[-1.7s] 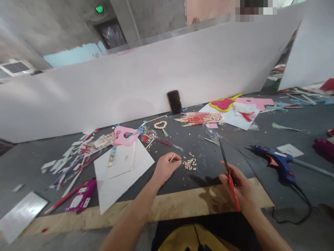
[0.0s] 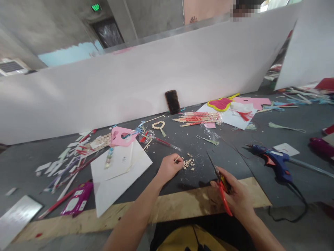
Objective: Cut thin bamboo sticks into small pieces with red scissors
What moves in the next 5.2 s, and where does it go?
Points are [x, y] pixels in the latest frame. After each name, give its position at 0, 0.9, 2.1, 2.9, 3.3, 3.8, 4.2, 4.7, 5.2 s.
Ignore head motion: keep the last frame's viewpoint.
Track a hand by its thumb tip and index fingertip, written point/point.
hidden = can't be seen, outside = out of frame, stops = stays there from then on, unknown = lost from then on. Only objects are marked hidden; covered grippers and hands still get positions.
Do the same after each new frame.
scissors with red and yellow handles: [220, 183] [215, 182] [207, 185] [221, 180] [220, 180] [219, 182] [218, 181] [217, 182] [212, 181]
left hand: [182, 162]/[182, 165] [184, 158]/[183, 157] [187, 170]/[179, 161] [182, 169]/[186, 166] [177, 163]/[181, 165] [184, 166]/[184, 168] [180, 166]/[183, 166] [182, 165]/[184, 167] [183, 163]/[188, 161]
right hand: [213, 181]/[214, 168] [209, 184]/[208, 169] [208, 185]/[203, 173] [213, 179]/[214, 167] [212, 179]/[213, 167] [211, 180]/[212, 167] [211, 180]/[212, 168] [211, 181]/[211, 168] [207, 188]/[206, 169]

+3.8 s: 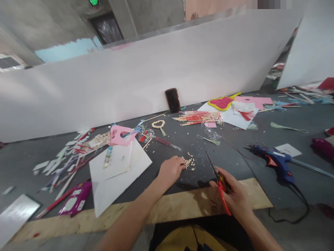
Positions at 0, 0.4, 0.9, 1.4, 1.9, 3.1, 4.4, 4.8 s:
scissors with red and yellow handles: [220, 183] [219, 182] [218, 183] [213, 182] [205, 184] [199, 191] [202, 186] [201, 189]
short thin bamboo stick: [183, 164] [181, 164] [182, 164] [179, 167] [176, 174] hidden hidden [176, 183]
left hand: [184, 166]/[184, 167] [181, 166]/[183, 166] [182, 165]/[184, 167] [184, 164]/[188, 161] [183, 173]/[186, 174] unknown
right hand: [212, 181]/[213, 168] [212, 181]/[213, 169] [211, 182]/[212, 169] [207, 189]/[207, 170] [203, 193]/[200, 173] [198, 203]/[196, 183] [205, 204]/[202, 171] [197, 203]/[196, 180]

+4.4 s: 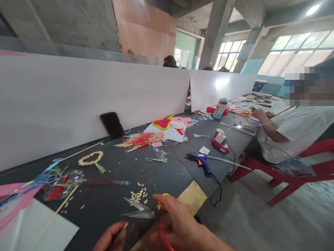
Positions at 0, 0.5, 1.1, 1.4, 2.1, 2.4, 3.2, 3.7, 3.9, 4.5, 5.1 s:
scissors with red and yellow handles: [156, 213] [155, 217] [166, 206] [160, 208] [157, 212] [159, 206] [157, 211] [155, 215] stops
short thin bamboo stick: hidden [125, 231] [126, 230] [126, 228] [121, 223] [122, 224] [122, 219] [123, 228] stops
right hand: [161, 233]/[153, 196] [152, 241]/[148, 210] [156, 211]/[155, 195] [153, 217]/[152, 200] [155, 224]/[151, 203] [156, 215]/[151, 199] [155, 225]/[150, 204] [153, 229]/[147, 205] [153, 229]/[147, 206] [149, 236]/[146, 210] [151, 231]/[147, 207]

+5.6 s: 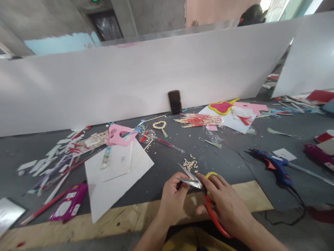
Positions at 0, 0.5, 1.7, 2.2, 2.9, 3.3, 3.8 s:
scissors with red and yellow handles: [205, 189] [206, 188] [222, 152] [220, 149] stops
short thin bamboo stick: [181, 183] [184, 181] [175, 167] [169, 167] stops
left hand: [190, 178]/[191, 185] [192, 180]/[193, 181] [177, 167]/[179, 167] [158, 124]/[156, 122] [159, 125]/[158, 124] [160, 126]/[160, 128] [159, 127]/[160, 128]
right hand: [207, 196]/[198, 175] [202, 192]/[198, 176] [223, 157]/[221, 146] [223, 153]/[222, 145] [213, 151]/[211, 144] stops

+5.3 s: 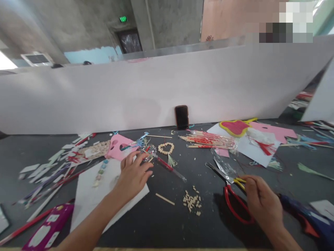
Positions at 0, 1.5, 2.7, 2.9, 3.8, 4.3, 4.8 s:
scissors with red and yellow handles: [231, 183] [231, 183] [231, 183] [231, 183] [242, 185] [252, 235] [208, 235]
short thin bamboo stick: [165, 199] [165, 216] [167, 229] [167, 229] [170, 230] [173, 219] [179, 223]
left hand: [150, 170]/[153, 168] [157, 222]/[164, 218] [157, 230]/[166, 226] [155, 230]/[167, 225] [166, 233]/[173, 230] [176, 221]/[180, 222] [185, 225]/[187, 222]
right hand: [247, 178]/[241, 179] [206, 213]/[198, 209] [183, 206]/[180, 205] [202, 197]/[197, 187] [244, 197]/[250, 183] [237, 236]/[239, 204] outside/[200, 222]

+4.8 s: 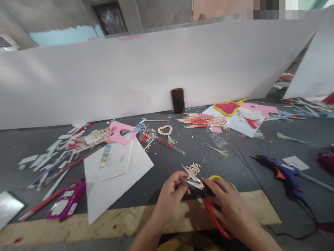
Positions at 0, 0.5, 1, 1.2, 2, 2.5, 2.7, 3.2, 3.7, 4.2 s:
scissors with red and yellow handles: [206, 188] [204, 189] [203, 190] [204, 191] [207, 192] [207, 191] [208, 193] stops
short thin bamboo stick: [183, 181] [181, 182] [181, 183] [181, 183] [185, 186] [185, 185] [184, 186] [185, 189] [185, 187] [188, 189]
left hand: [188, 180]/[189, 179] [190, 180]/[191, 184] [189, 180]/[189, 186] [190, 181]/[191, 184] [193, 185]/[193, 190] [193, 183]/[193, 187] [193, 183]/[193, 189] [194, 185]/[193, 194] [194, 184]/[194, 188] [194, 186]/[195, 193]
right hand: [206, 200]/[200, 179] [204, 198]/[200, 176] [200, 199]/[199, 179] [201, 199]/[200, 179] [205, 199]/[202, 179] [205, 199]/[201, 179] [206, 201]/[202, 179] [205, 199]/[201, 180] [213, 196]/[206, 180] [209, 198]/[212, 189]

